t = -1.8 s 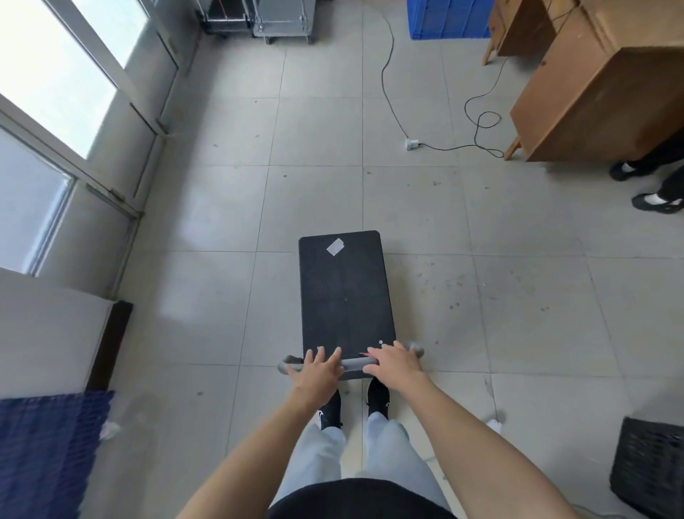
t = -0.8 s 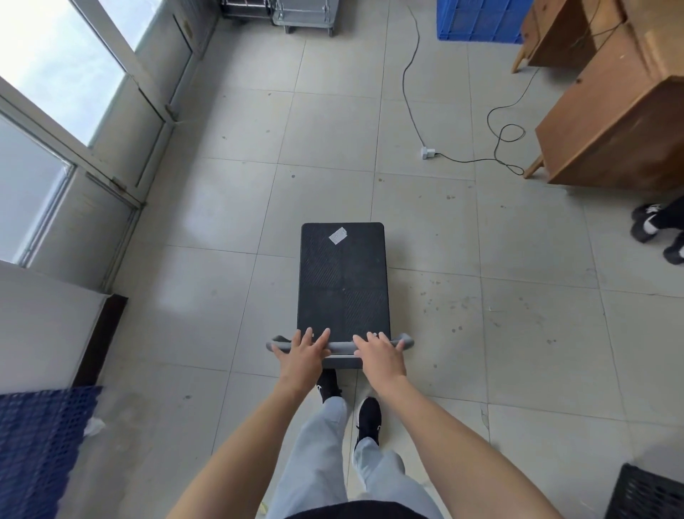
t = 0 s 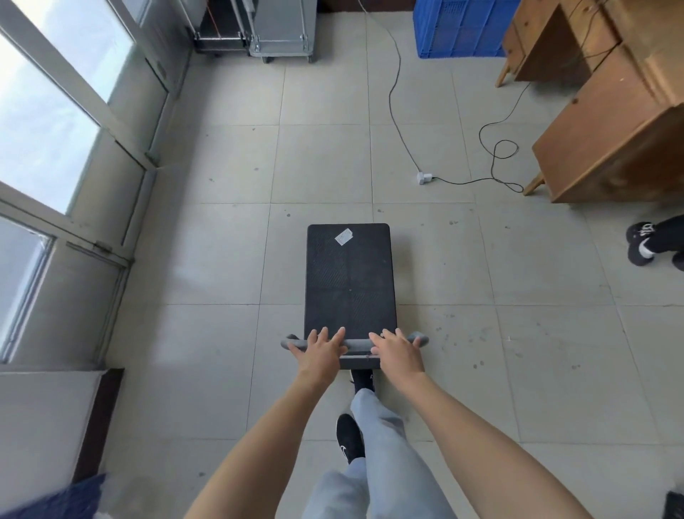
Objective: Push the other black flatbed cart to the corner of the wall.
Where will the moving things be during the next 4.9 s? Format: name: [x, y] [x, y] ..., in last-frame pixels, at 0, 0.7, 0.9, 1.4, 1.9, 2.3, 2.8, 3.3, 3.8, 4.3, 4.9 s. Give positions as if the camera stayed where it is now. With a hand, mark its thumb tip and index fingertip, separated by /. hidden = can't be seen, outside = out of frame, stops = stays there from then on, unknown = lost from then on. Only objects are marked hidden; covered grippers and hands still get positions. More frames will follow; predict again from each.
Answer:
black flatbed cart with white sticker: [351, 290] [352, 186] [342, 161] [339, 108] [345, 55] [339, 19] outside outside outside outside outside
left hand: [336, 348]/[340, 325] [332, 230]/[336, 217] [328, 200]/[333, 190] [322, 146]/[326, 138] [333, 84]/[336, 84] [328, 41]/[329, 46] [333, 1]/[334, 7] outside outside outside outside
right hand: [377, 349]/[373, 335] [372, 234]/[366, 227] [364, 206]/[358, 200] [354, 148]/[350, 140] [364, 90]/[359, 85] [358, 51]/[351, 46] [361, 13]/[355, 11] outside outside outside outside

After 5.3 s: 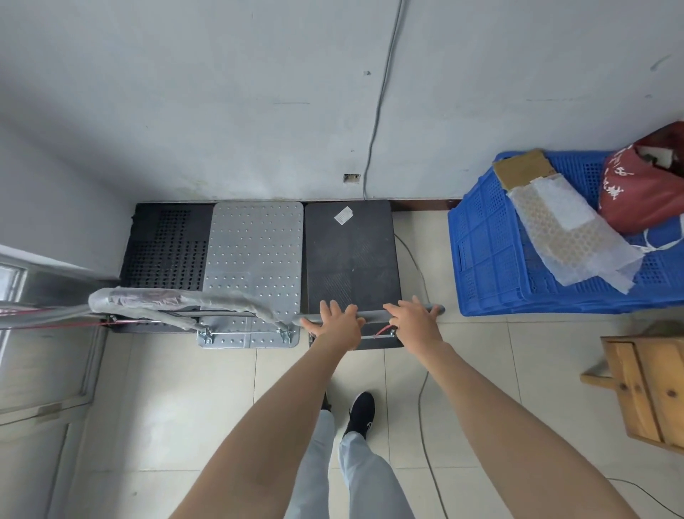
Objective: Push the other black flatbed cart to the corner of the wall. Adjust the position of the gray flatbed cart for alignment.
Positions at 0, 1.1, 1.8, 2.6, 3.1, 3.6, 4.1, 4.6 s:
black flatbed cart with white sticker: [352, 269] [349, 268] [351, 286] [348, 264] stops
gray studded flatbed cart: [253, 270] [253, 270] [253, 270] [253, 270] [253, 270] [253, 270] [131, 273] [149, 251]
left hand: [356, 319]/[352, 312] [339, 326]/[336, 306] [344, 375]/[336, 348] [337, 321]/[329, 305] [327, 326]/[320, 305] [179, 307]/[173, 285] [117, 311]/[123, 286] [134, 286]/[144, 273]
right hand: [398, 327]/[387, 306] [382, 337]/[369, 313] [388, 381]/[373, 364] [382, 334]/[370, 317] [376, 327]/[368, 311] [246, 305]/[254, 288] [152, 323]/[172, 294] [178, 285]/[186, 272]

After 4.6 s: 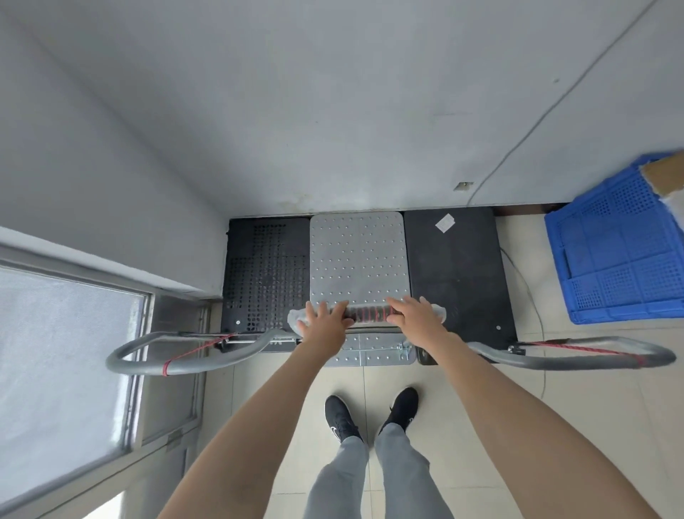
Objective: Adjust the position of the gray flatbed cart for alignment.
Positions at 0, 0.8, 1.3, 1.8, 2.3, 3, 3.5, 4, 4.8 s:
left hand: [345, 318]/[344, 304] [350, 389]/[345, 366] [348, 392]/[345, 366] [347, 394]/[342, 369] [341, 334]/[340, 320] [346, 323]/[343, 311] [505, 361]/[493, 335] [602, 371]/[591, 353] [607, 347]/[590, 323]
right hand: [388, 315]/[385, 300] [393, 386]/[389, 363] [391, 390]/[388, 366] [390, 394]/[388, 369] [385, 335]/[384, 314] [388, 327]/[389, 307] [522, 335]/[520, 306] [633, 366]/[614, 346] [653, 358]/[633, 332]

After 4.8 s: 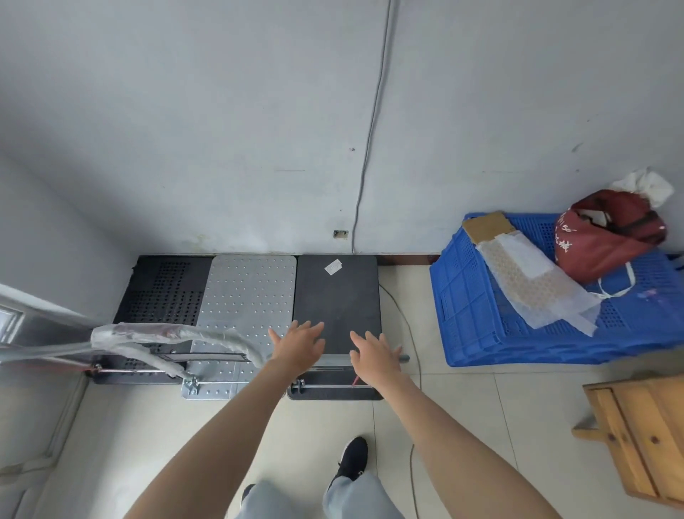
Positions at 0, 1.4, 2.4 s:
left hand: [318, 339]/[321, 323] outside outside
right hand: [355, 349]/[354, 331] outside outside

